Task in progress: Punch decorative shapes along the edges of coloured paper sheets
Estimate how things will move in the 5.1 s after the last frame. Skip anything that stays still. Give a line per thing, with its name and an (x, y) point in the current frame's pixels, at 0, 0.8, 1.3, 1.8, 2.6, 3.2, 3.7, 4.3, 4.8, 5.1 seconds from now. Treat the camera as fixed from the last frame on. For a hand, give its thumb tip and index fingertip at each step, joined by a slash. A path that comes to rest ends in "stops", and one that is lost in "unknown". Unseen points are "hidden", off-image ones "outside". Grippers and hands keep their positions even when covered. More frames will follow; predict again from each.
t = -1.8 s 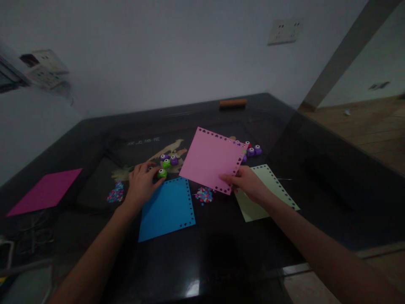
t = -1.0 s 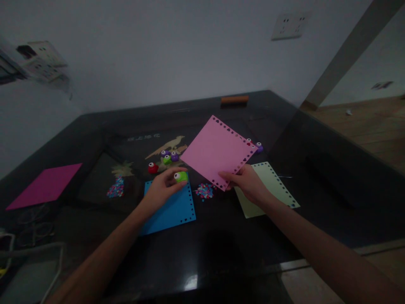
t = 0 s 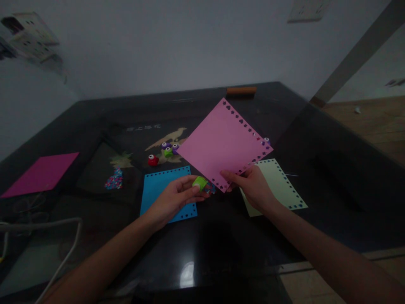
light pink paper sheet: (225, 146) (220, 148) (214, 152) stops
right hand: (221, 173)/(223, 176) (218, 178)/(224, 186) (215, 181)/(221, 192) (214, 182)/(217, 186) (214, 182)/(215, 182) (214, 182)/(215, 182) (213, 183)/(216, 184) (214, 183)/(219, 189) (215, 183)/(224, 194) (214, 183)/(222, 191)

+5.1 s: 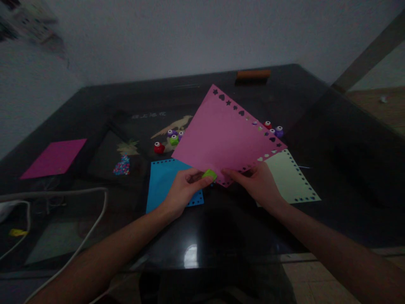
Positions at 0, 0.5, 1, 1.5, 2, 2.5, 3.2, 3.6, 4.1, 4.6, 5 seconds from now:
light pink paper sheet: (224, 139) (225, 137) (229, 132) (237, 127) (241, 122) (243, 122) (283, 115) (286, 167) (277, 190) (278, 187) (278, 184)
green craft punch: (209, 177) (212, 176) (211, 174) (213, 174) (212, 175) (208, 172) (207, 169) (209, 162) (247, 137) (246, 134) (256, 140)
left hand: (216, 178)/(216, 175) (217, 178)/(216, 173) (216, 177)/(215, 171) (217, 180)/(217, 168) (210, 181)/(219, 165) (209, 177)/(216, 163) (205, 166)/(212, 159) (215, 165)/(215, 154) (247, 143)/(252, 136) (244, 137)/(251, 133) (255, 143)/(261, 138)
right hand: (224, 171)/(231, 180) (225, 168)/(231, 176) (228, 164)/(234, 171) (234, 158)/(238, 165) (237, 156)/(240, 162) (242, 150)/(244, 163) (287, 135)/(285, 139) (303, 170)/(294, 172) (296, 184)/(285, 184) (298, 183)/(289, 182) (297, 179)/(289, 181)

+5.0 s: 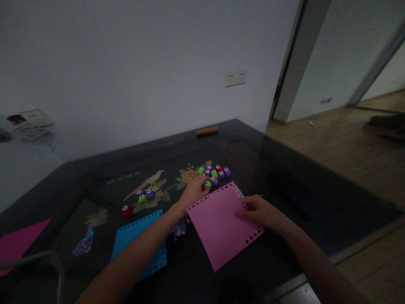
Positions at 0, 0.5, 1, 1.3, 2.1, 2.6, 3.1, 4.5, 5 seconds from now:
light pink paper sheet: (224, 223) (223, 221) (224, 222) (224, 219) (225, 207) (223, 206) (230, 210) (230, 214) (231, 216)
left hand: (208, 187)/(212, 182) (206, 188)/(207, 182) (213, 181)/(211, 169) (213, 179)/(212, 168) (195, 193)/(202, 204) (204, 208)/(201, 218) (197, 204)/(195, 209) (214, 238)/(210, 213) (214, 239)/(209, 214)
right hand: (234, 215)/(233, 218) (233, 214)/(232, 215) (234, 214)/(232, 214) (234, 212)/(232, 213) (235, 204)/(233, 199) (235, 201)/(233, 199) (240, 197)/(241, 197) (241, 197)/(242, 192) (246, 200)/(244, 196)

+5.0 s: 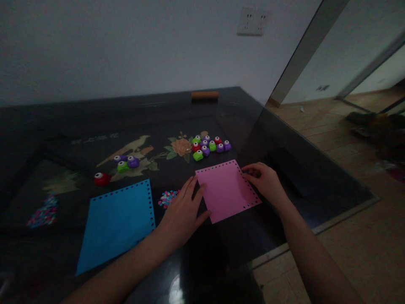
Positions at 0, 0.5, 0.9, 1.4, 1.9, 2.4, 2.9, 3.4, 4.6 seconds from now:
left hand: (208, 210)/(205, 186) (210, 209)/(206, 186) (209, 210)/(204, 184) (179, 197)/(185, 180) (108, 189)/(116, 181) (115, 213)/(113, 189) (116, 212)/(117, 186) (115, 213)/(113, 192) (100, 214)/(93, 221)
right hand: (244, 175)/(242, 171) (244, 175)/(242, 171) (244, 174)/(242, 171) (246, 170)/(245, 168) (247, 164)/(248, 161) (155, 190)/(148, 180) (145, 200)/(142, 181) (144, 200)/(140, 180) (142, 201)/(145, 185)

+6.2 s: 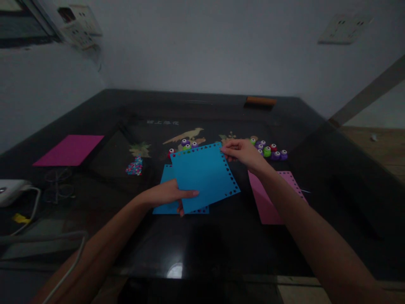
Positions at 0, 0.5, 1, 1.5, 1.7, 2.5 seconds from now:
blue paper sheet: (204, 177) (202, 178) (206, 186) (206, 187) (207, 187) (203, 177)
purple craft punch: (185, 142) (185, 142) (185, 142) (184, 142) (185, 141) (222, 131)
left hand: (200, 195)/(192, 203) (201, 200)/(198, 198) (205, 208)/(204, 207) (203, 208)/(205, 204) (203, 208)/(207, 201) (201, 200)/(198, 199)
right hand: (220, 150)/(223, 152) (221, 139)/(222, 142) (197, 138)/(196, 137) (187, 143)/(183, 138) (183, 143)/(182, 140) (215, 139)/(215, 131)

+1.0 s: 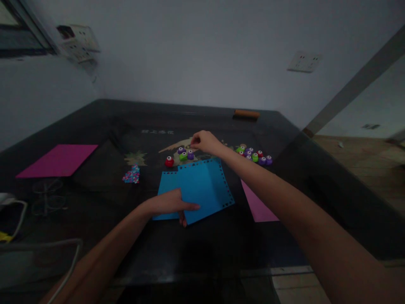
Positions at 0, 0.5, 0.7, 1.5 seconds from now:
blue paper sheet: (204, 190) (204, 191) (205, 191) (201, 181)
purple craft punch: (182, 150) (180, 150) (181, 150) (216, 140)
left hand: (204, 209)/(202, 210) (202, 210)/(203, 207) (202, 210)/(204, 205) (200, 202)/(196, 203)
right hand: (193, 147)/(192, 146) (183, 151)/(179, 146) (179, 152)/(178, 148) (210, 147)/(209, 140)

